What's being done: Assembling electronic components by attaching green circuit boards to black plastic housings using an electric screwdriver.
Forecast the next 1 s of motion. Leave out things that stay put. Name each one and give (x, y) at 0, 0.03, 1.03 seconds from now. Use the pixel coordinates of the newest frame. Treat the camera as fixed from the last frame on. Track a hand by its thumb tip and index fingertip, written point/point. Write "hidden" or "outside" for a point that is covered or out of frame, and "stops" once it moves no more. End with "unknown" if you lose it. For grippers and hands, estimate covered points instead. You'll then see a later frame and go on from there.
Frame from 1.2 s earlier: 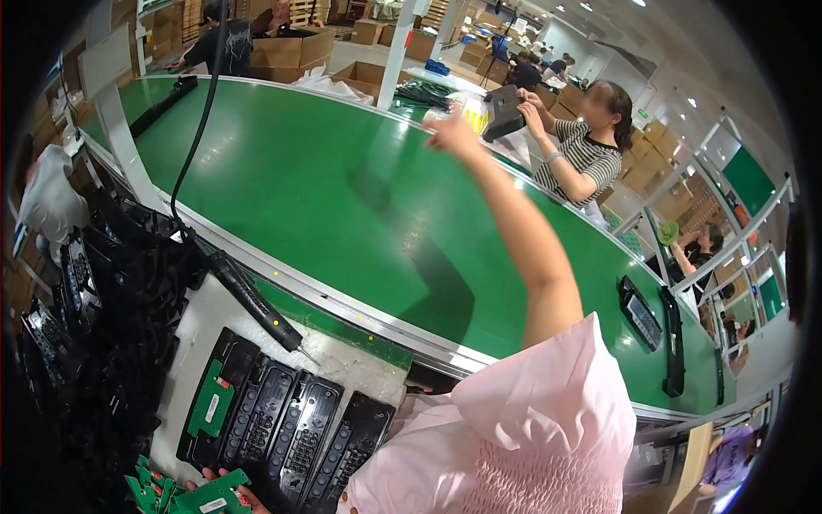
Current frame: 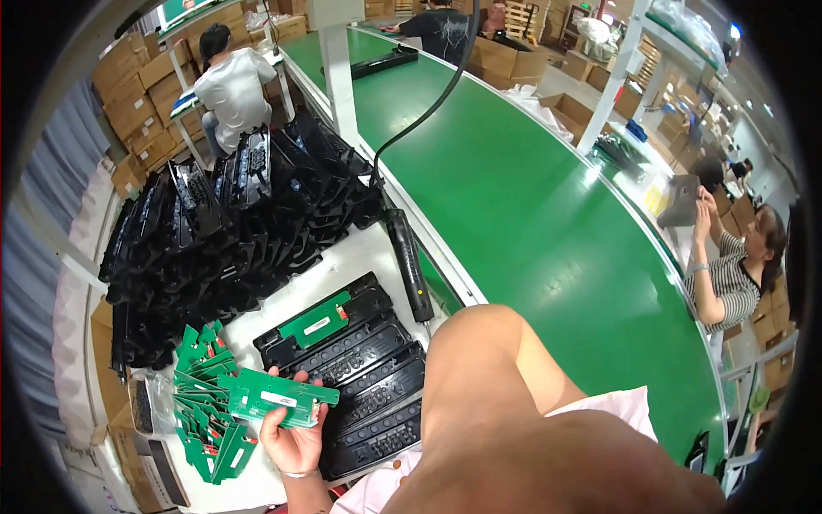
right hand: outside outside (328, 397)/(306, 367)

